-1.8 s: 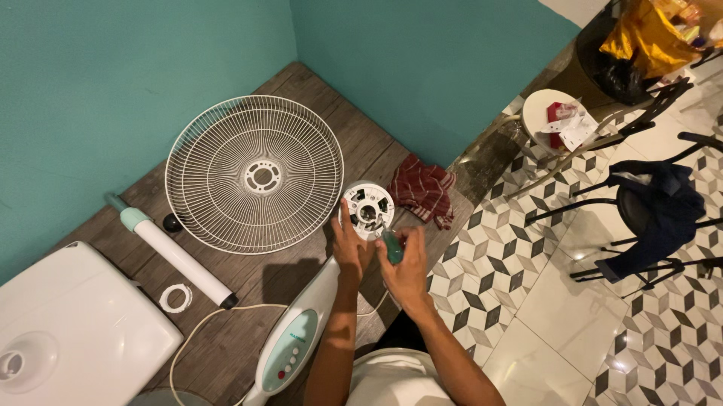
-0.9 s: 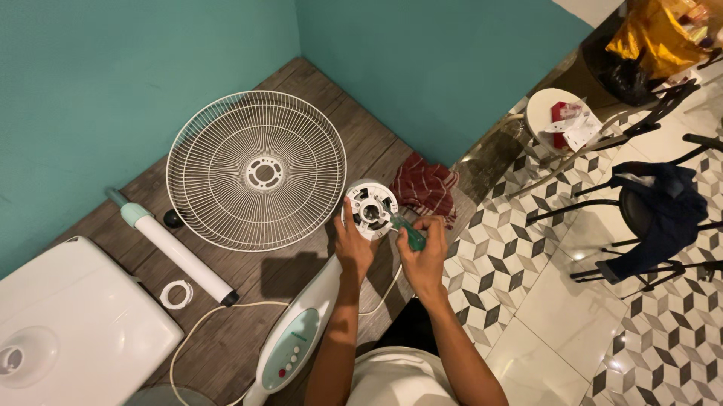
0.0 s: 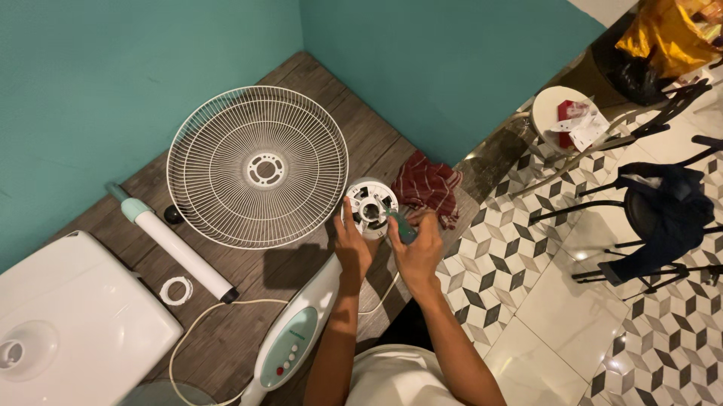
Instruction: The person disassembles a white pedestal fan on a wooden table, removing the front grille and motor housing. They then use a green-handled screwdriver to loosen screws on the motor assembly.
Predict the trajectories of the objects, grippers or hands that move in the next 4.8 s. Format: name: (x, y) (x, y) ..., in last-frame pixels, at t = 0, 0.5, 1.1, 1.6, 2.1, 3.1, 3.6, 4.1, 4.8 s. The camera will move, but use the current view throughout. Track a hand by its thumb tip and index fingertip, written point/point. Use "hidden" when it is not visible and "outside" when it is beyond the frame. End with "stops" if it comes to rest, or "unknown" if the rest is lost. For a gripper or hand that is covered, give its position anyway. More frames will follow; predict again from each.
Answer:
green-handled screwdriver: (399, 223) (399, 221) (402, 228) (404, 238) (396, 232) (398, 239) (391, 234) (389, 233) (397, 228)
right hand: (391, 218)/(412, 221) (388, 215)/(410, 215) (388, 226)/(399, 226) (394, 238)/(406, 231) (388, 241)/(411, 230) (390, 249)/(396, 232) (386, 247)/(399, 231) (381, 241)/(401, 228) (390, 236)/(409, 224)

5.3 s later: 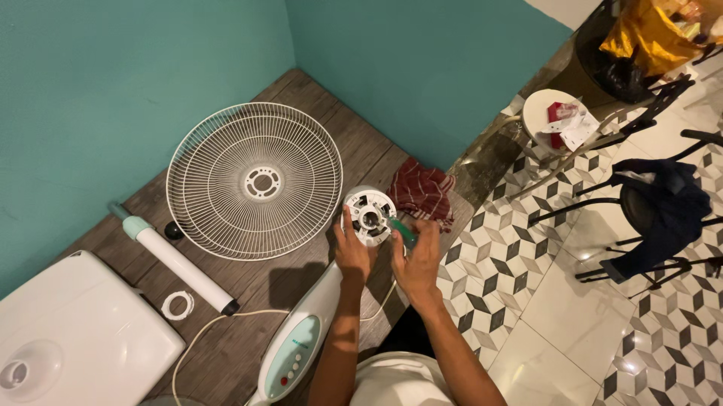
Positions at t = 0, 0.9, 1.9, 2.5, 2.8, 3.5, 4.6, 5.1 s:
left hand: (381, 239)/(342, 206) (381, 237)/(344, 206) (363, 234)/(346, 200) (386, 238)/(347, 206) (364, 234)/(346, 203) (368, 234)/(346, 207) (384, 234)/(348, 206) (389, 236)/(347, 207)
right hand: (398, 232)/(413, 225) (389, 240)/(402, 228) (388, 241)/(406, 230) (384, 238)/(401, 228) (389, 244)/(398, 229) (388, 243)/(397, 225) (389, 233)/(402, 232) (393, 247)/(398, 233)

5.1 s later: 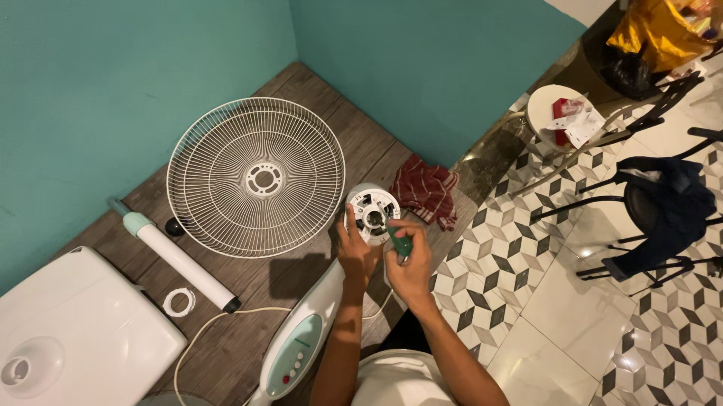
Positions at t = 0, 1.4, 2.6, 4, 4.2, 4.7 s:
left hand: (389, 236)/(347, 205) (383, 232)/(347, 202) (382, 238)/(346, 203) (377, 232)/(346, 202) (367, 231)/(347, 201) (380, 235)/(346, 202)
right hand: (394, 247)/(400, 233) (377, 248)/(388, 233) (386, 241)/(400, 228) stops

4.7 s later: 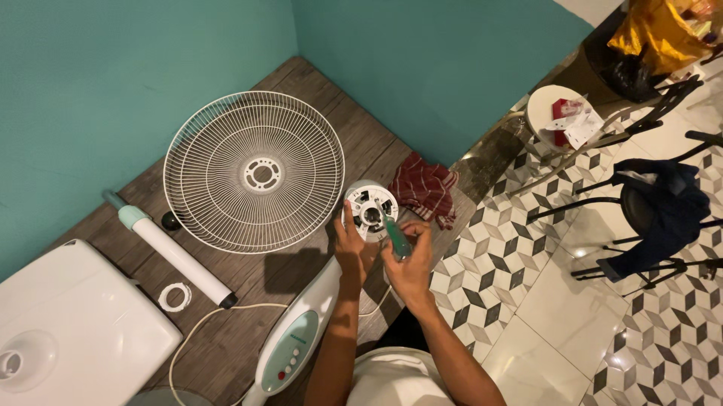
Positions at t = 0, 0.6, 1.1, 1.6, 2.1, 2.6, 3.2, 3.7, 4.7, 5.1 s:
left hand: (379, 233)/(345, 200) (380, 230)/(346, 203) (389, 234)/(347, 206) (371, 231)/(345, 202) (385, 230)/(346, 203) (384, 236)/(346, 203) (386, 234)/(344, 201) (384, 232)/(345, 200) (365, 232)/(348, 198) (365, 236)/(348, 200)
right hand: (389, 242)/(407, 230) (379, 237)/(400, 236) (379, 246)/(385, 232) (376, 240)/(398, 229) (384, 236)/(400, 228) (386, 248)/(391, 232) (388, 241)/(397, 223) (384, 235)/(402, 224) (390, 243)/(396, 229) (394, 243)/(388, 234)

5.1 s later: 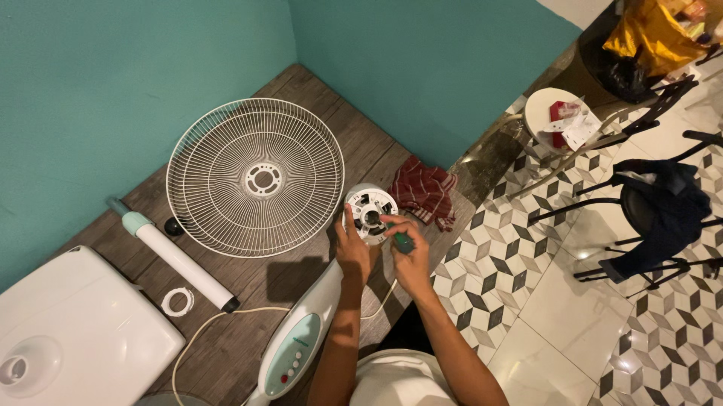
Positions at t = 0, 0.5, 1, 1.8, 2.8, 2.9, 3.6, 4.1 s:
green-handled screwdriver: (400, 238) (384, 231) (394, 233) (391, 231) (394, 233) (392, 235) stops
left hand: (364, 238)/(346, 203) (370, 232)/(344, 201) (382, 228)/(348, 203) (382, 237)/(348, 202) (381, 231)/(347, 203) (381, 231)/(347, 205) (386, 231)/(346, 201) (378, 234)/(348, 204)
right hand: (393, 245)/(387, 236) (375, 239)/(393, 218) (380, 232)/(398, 227) (384, 239)/(399, 225) (384, 237)/(402, 230) (382, 237)/(400, 230) stops

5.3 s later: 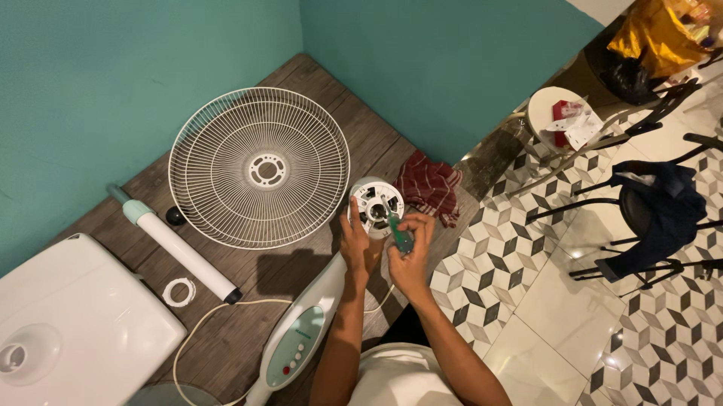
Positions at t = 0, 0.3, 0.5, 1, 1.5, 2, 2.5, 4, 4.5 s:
left hand: (362, 223)/(351, 191) (387, 227)/(349, 196) (372, 221)/(348, 191) (375, 219)/(349, 195) (386, 227)/(350, 196) (372, 221)/(351, 193) (392, 231)/(351, 196) (380, 229)/(348, 198) (378, 233)/(351, 200)
right hand: (396, 245)/(403, 228) (392, 229)/(405, 224) (392, 235)/(403, 219) (386, 229)/(400, 219) (389, 235)/(397, 228) (393, 242)/(396, 229) (390, 238)/(401, 223) (388, 240)/(400, 231) (382, 236)/(397, 234)

